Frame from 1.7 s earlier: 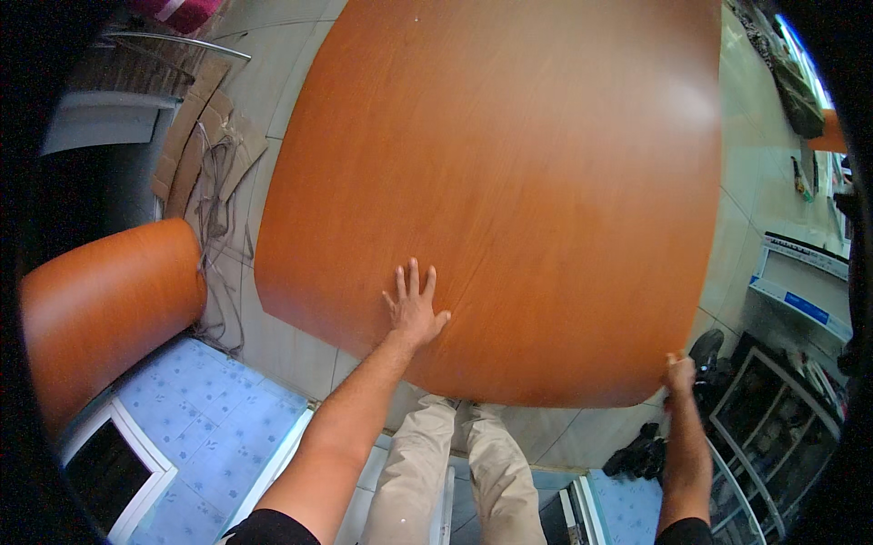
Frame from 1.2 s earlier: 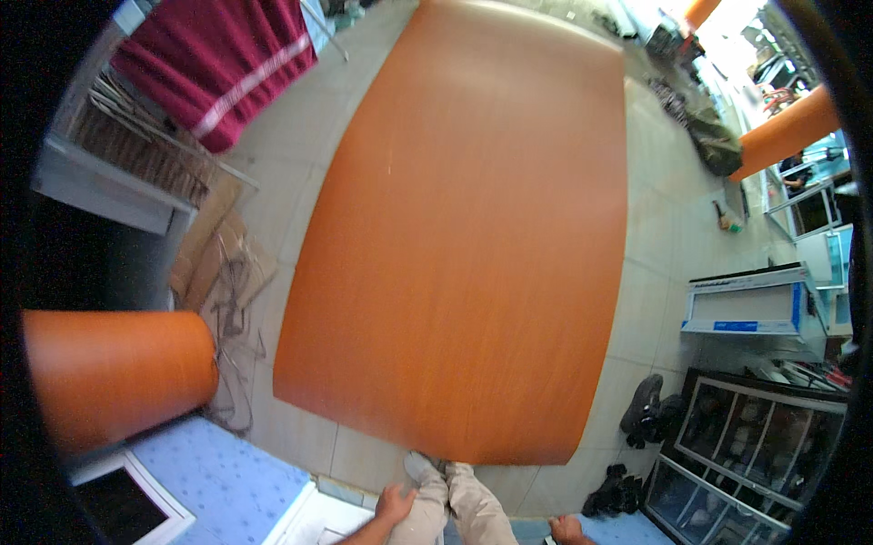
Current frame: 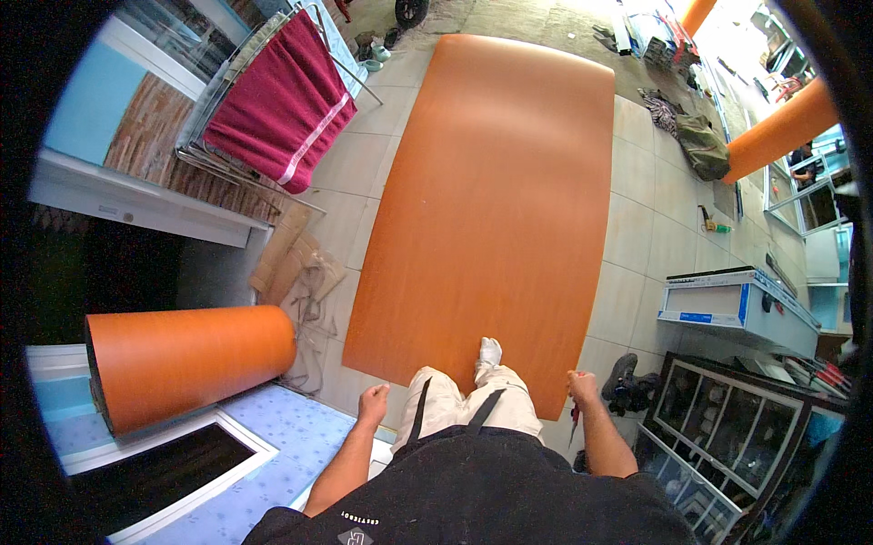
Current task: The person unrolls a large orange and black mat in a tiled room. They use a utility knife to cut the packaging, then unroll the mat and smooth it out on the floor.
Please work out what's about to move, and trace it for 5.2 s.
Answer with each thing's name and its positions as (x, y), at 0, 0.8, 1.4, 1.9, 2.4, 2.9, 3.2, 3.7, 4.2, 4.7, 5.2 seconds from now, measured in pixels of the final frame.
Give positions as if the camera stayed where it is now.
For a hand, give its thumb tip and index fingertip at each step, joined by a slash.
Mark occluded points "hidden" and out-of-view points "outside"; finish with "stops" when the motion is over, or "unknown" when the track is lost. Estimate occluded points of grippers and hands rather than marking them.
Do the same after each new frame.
red-handled scissors: (574, 418) (549, 390) (535, 343) (561, 202) (556, 135) (556, 136) (593, 90) (571, 41) (531, 74) (508, 71) (561, 97)
left hand: (386, 389)/(388, 394) (337, 377)/(335, 387) (330, 195)/(331, 205) (363, 215)/(358, 225) (377, 65)/(377, 74) (414, 53)/(410, 62) (418, 51)/(414, 63) (408, 28)/(404, 38) outside outside/(463, 0) (539, 9)/(533, 12)
right hand: (570, 374)/(568, 380) (544, 347)/(548, 349) (539, 304)/(539, 312) (560, 166)/(559, 171) (558, 110)/(558, 116) (560, 119)/(559, 123) (588, 74)/(588, 80) (571, 29)/(574, 37) (548, 68)/(545, 73) (539, 74)/(533, 75) (589, 108)/(576, 113)

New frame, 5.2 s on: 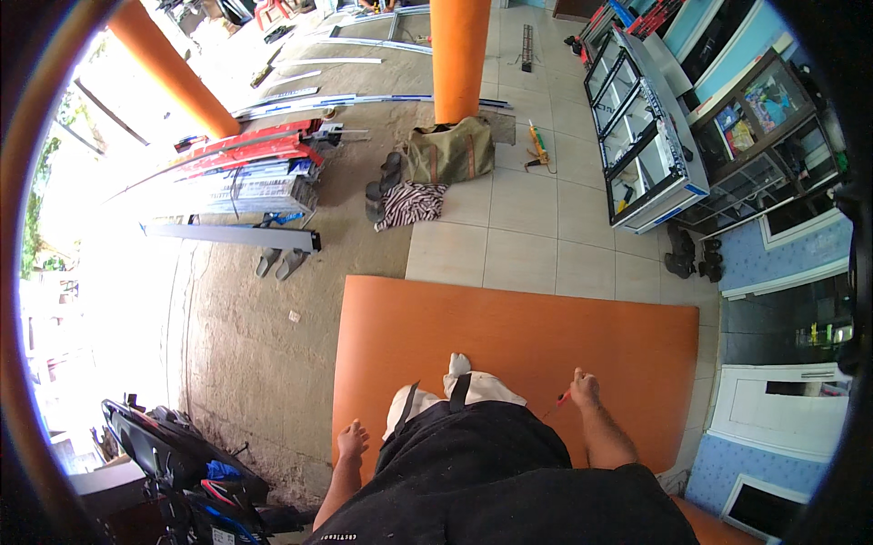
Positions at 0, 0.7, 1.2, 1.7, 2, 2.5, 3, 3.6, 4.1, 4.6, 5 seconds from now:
red-handled scissors: (562, 399) (578, 331) (601, 163) (569, 127) (567, 121) (604, 96) (676, 146) (675, 173) (673, 165) hidden hidden
black tape measure: hidden (686, 154) (686, 154) (686, 154) (686, 154) (684, 158) (693, 151) (682, 173) hidden hidden hidden
left hand: (356, 421)/(360, 426) (378, 273)/(373, 285) (581, 136)/(577, 150) (574, 116)/(571, 123) (570, 116)/(569, 120) (609, 103)/(605, 104) (682, 148)/(678, 158) (674, 183)/(669, 181) (667, 167)/(668, 167) (673, 222)/(676, 224) (669, 233)/(670, 234)
right hand: (576, 369)/(576, 380) (585, 324)/(580, 331) (606, 173)/(602, 171) (648, 162)/(645, 168) (675, 164)/(678, 178) (668, 158)/(675, 176) (678, 146)/(674, 161) (660, 202)/(656, 209) (542, 241)/(540, 244) (535, 161)/(525, 156) (516, 143)/(510, 139)

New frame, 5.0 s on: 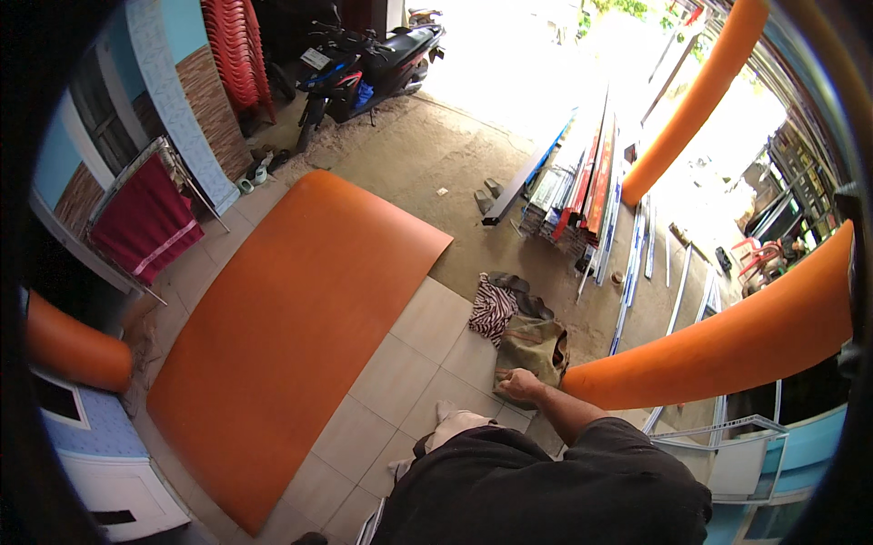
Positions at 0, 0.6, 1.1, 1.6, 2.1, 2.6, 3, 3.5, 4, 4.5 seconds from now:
left hand: (329, 520)/(328, 522) (356, 449)/(358, 453) (315, 271)/(317, 274) (379, 331)/(380, 341) (384, 345)/(389, 358) (509, 333)/(513, 339) (530, 317)/(531, 322) (540, 285)/(539, 290) (509, 305)/(509, 318) (534, 327)/(539, 327)
right hand: (502, 385)/(510, 386) (517, 364)/(518, 369) (527, 345)/(527, 355) (553, 286)/(555, 293) (537, 211)/(540, 217) (547, 212)/(547, 213) (515, 219)/(512, 221) (504, 203)/(501, 203) (520, 193)/(521, 193) (513, 189)/(515, 191)

